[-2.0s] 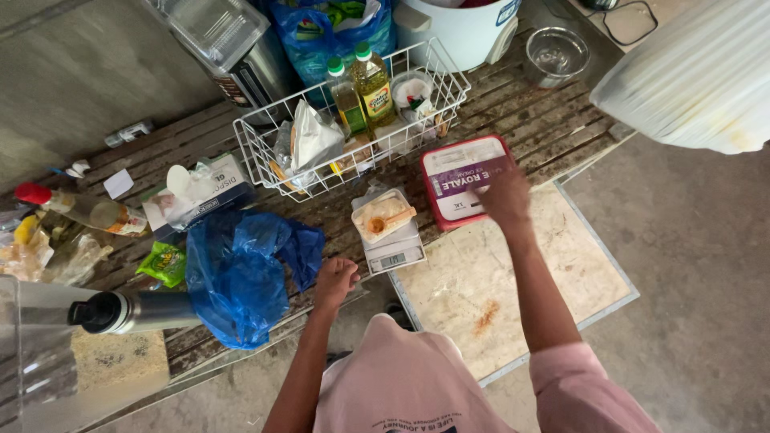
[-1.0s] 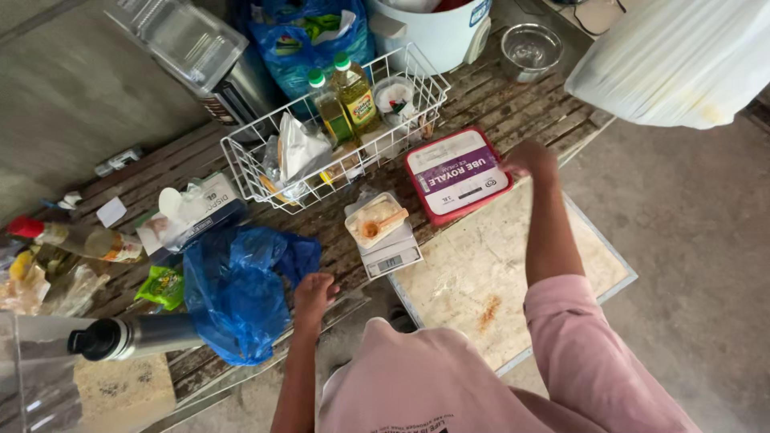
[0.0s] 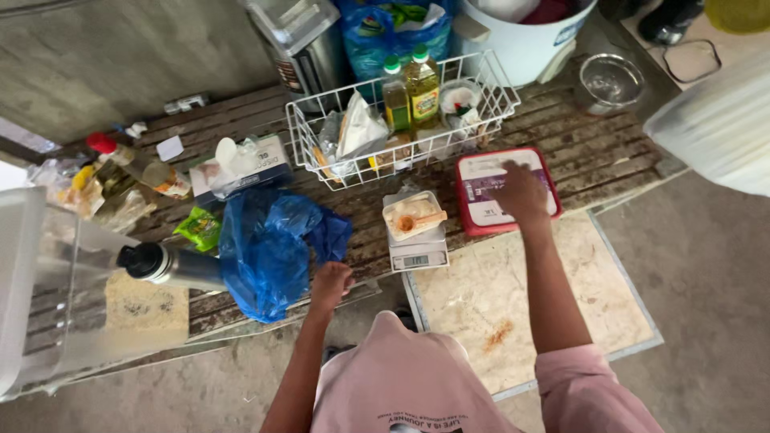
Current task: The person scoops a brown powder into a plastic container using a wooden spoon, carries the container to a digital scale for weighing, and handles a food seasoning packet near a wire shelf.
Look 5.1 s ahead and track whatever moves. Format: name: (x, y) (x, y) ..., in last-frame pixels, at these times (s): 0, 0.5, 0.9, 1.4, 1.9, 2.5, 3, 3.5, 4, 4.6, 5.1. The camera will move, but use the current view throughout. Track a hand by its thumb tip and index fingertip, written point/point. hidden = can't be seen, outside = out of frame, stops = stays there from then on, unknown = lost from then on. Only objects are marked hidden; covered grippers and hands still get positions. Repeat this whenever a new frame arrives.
small clear plastic container of powder: (413, 215) (413, 215) (413, 215) (411, 214) (401, 227) (339, 250) (222, 352) outside outside outside outside
small wooden spoon: (422, 220) (422, 220) (422, 220) (431, 216) (417, 216) (350, 242) (228, 369) (165, 432) outside outside outside
left hand: (349, 269)/(349, 271) (329, 286)/(332, 286) (366, 256)/(367, 264) (397, 225)/(391, 234) (385, 237)/(380, 243) (330, 273)/(330, 263) (231, 379)/(217, 362) outside outside outside outside
right hand: (484, 196)/(502, 169) (434, 199)/(435, 188) (443, 216)/(439, 209) (442, 213)/(439, 209) (427, 216)/(426, 211) (362, 242)/(359, 240) (231, 367)/(231, 363) outside outside outside outside

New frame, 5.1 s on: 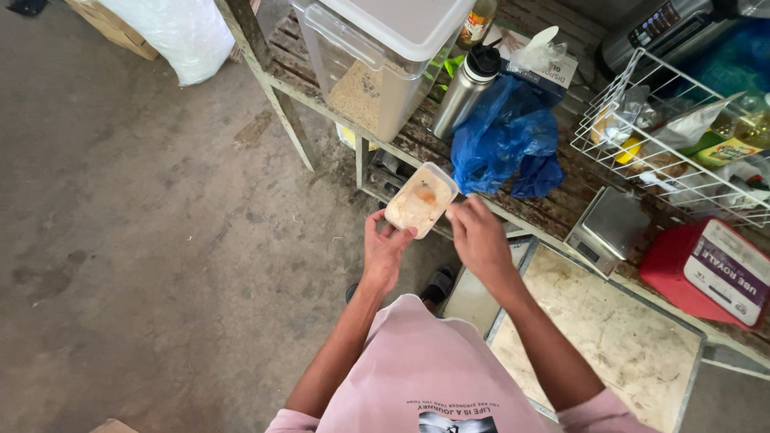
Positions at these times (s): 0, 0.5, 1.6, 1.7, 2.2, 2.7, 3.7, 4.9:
small clear plastic container of powder: (421, 201) (431, 197) (434, 196) (435, 197) (439, 197) (437, 197) (441, 197) (437, 204)
small wooden spoon: (439, 203) (443, 207) (445, 216) (445, 214) (452, 208) (446, 210) (461, 194) (459, 200)
left hand: (411, 232)/(389, 210) (422, 228)/(399, 208) (424, 227)/(400, 206) (426, 229)/(401, 206) (428, 230)/(403, 206) (428, 229)/(402, 205) (431, 227)/(406, 205) (427, 233)/(404, 212)
right hand: (451, 214)/(450, 207) (461, 218)/(458, 211) (464, 221)/(461, 214) (460, 214)/(458, 208) (471, 218)/(464, 213) (461, 217)/(457, 211) (471, 210)/(466, 199) (467, 217)/(465, 207)

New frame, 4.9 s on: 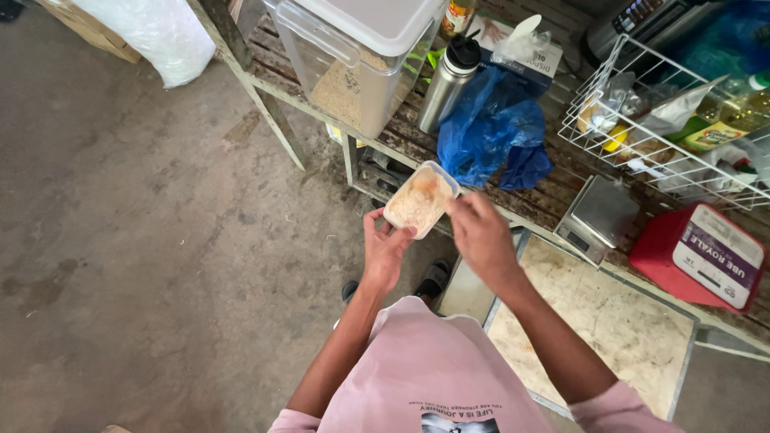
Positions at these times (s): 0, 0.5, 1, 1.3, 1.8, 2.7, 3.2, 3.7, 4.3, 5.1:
small clear plastic container of powder: (421, 200) (416, 200) (414, 200) (412, 198) (423, 208) (416, 232) (415, 224) (411, 204) (411, 199) (412, 189)
small wooden spoon: (442, 196) (445, 200) (437, 196) (434, 204) (416, 208) (415, 218) (428, 225) (424, 215) (417, 214) (432, 197)
left hand: (412, 230)/(389, 210) (410, 231)/(383, 210) (403, 231)/(379, 209) (403, 230)/(379, 207) (398, 226)/(395, 204) (382, 222)/(398, 214) (379, 218)/(391, 207) (378, 220)/(384, 200) (385, 220)/(378, 193) (395, 219)/(375, 197)
right hand: (450, 213)/(448, 203) (451, 209)/(452, 206) (449, 210)/(448, 205) (441, 213)/(441, 209) (442, 224)/(428, 212) (442, 237)/(435, 226) (451, 236)/(440, 228) (443, 224)/(437, 217) (436, 216)/(428, 210) (451, 207)/(447, 198)

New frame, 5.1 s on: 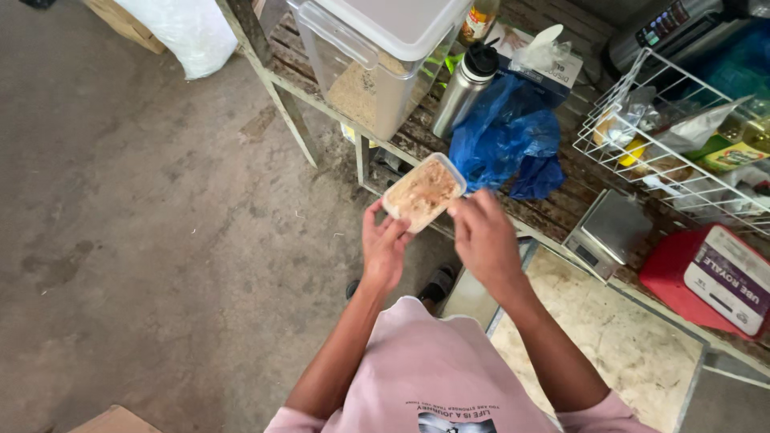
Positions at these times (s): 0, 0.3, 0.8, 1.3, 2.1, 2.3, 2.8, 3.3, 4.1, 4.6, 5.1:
small clear plastic container of powder: (423, 192) (420, 193) (422, 193) (423, 196) (430, 195) (430, 195) (424, 191) (413, 195) (401, 194) (411, 189) (409, 189)
small wooden spoon: (443, 202) (437, 199) (442, 193) (425, 217) (435, 208) (454, 193) (446, 190) (445, 194) (485, 156) (440, 175) (432, 196)
left hand: (404, 221)/(386, 199) (402, 222)/(382, 199) (406, 225)/(384, 202) (409, 226)/(396, 200) (417, 227)/(404, 208) (416, 231)/(406, 201) (407, 223)/(401, 194) (396, 230)/(391, 198) (383, 228)/(387, 190) (392, 221)/(386, 190) (397, 223)/(382, 193)
right hand: (461, 213)/(457, 204) (453, 220)/(448, 213) (449, 210)/(445, 200) (438, 234)/(436, 225) (450, 220)/(442, 207) (467, 207)/(460, 199) (473, 205)/(477, 203) (479, 200)/(480, 197) (495, 185)/(491, 190) (459, 196)/(458, 187) (442, 212)/(440, 203)

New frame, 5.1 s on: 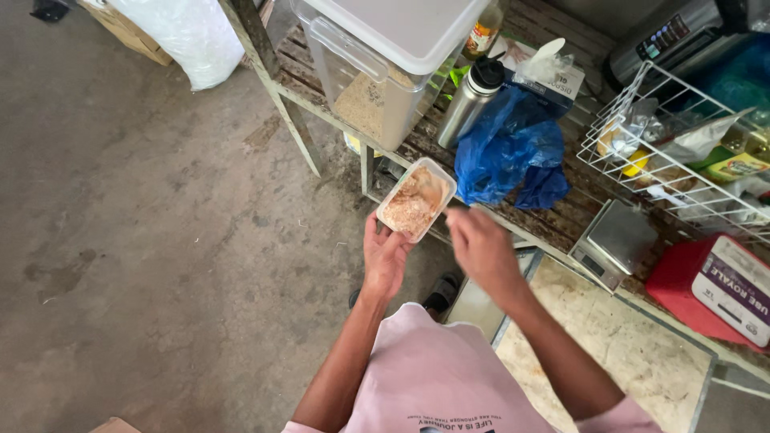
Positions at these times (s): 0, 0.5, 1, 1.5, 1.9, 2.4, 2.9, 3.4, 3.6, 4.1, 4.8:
small clear plastic container of powder: (416, 200) (416, 204) (416, 206) (418, 206) (417, 209) (414, 218) (411, 215) (412, 214) (415, 204) (414, 213) (410, 210)
small wooden spoon: (440, 207) (431, 217) (438, 200) (445, 196) (445, 205) (437, 221) (431, 216) (422, 211) (409, 220) (426, 223) (420, 219)
left hand: (405, 233)/(390, 204) (403, 233)/(392, 208) (398, 234)/(393, 204) (399, 236)/(400, 204) (388, 227)/(391, 204) (388, 220)/(395, 206) (383, 218)/(391, 202) (383, 216)/(395, 203) (385, 221)/(394, 196) (399, 236)/(385, 212) (387, 234)/(382, 210)
right hand: (451, 222)/(449, 214) (445, 229)/(441, 218) (455, 221)/(450, 208) (457, 217)/(452, 208) (459, 216)/(455, 208) (448, 226)/(448, 222) (446, 226)/(446, 221) (439, 217)/(433, 207) (432, 225)/(424, 217) (442, 216)/(443, 226) (434, 220)/(434, 216)

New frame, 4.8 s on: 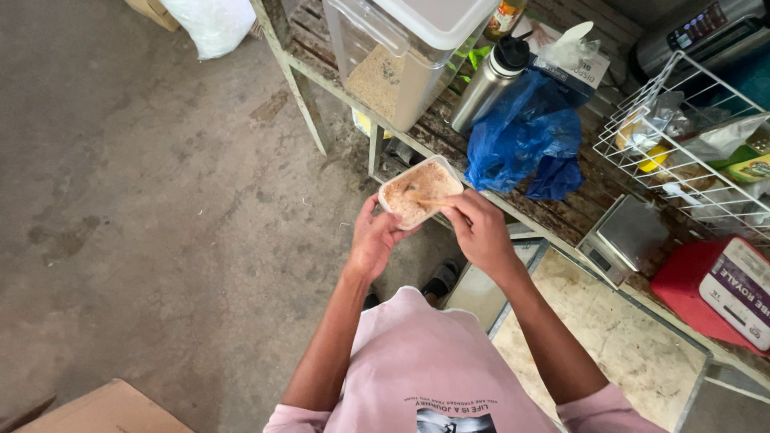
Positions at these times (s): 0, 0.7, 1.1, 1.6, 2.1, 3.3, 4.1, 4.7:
small clear plastic container of powder: (421, 192) (420, 189) (421, 188) (423, 184) (419, 183) (347, 192) (204, 209) (16, 142)
small wooden spoon: (433, 202) (442, 179) (438, 181) (418, 204) (445, 172) (359, 187) (182, 233) outside
left hand: (396, 216)/(392, 190) (397, 218)/(389, 187) (399, 214)/(390, 183) (400, 210)/(393, 182) (401, 209)/(390, 185) (340, 224)/(322, 204) (199, 248)/(187, 229) (4, 180)/(2, 159)
right hand: (447, 204)/(447, 200) (457, 188)/(455, 182) (452, 191)/(448, 186) (442, 211)/(434, 202) (458, 186)/(447, 172) (370, 195)/(369, 190) (193, 225)/(195, 221) outside

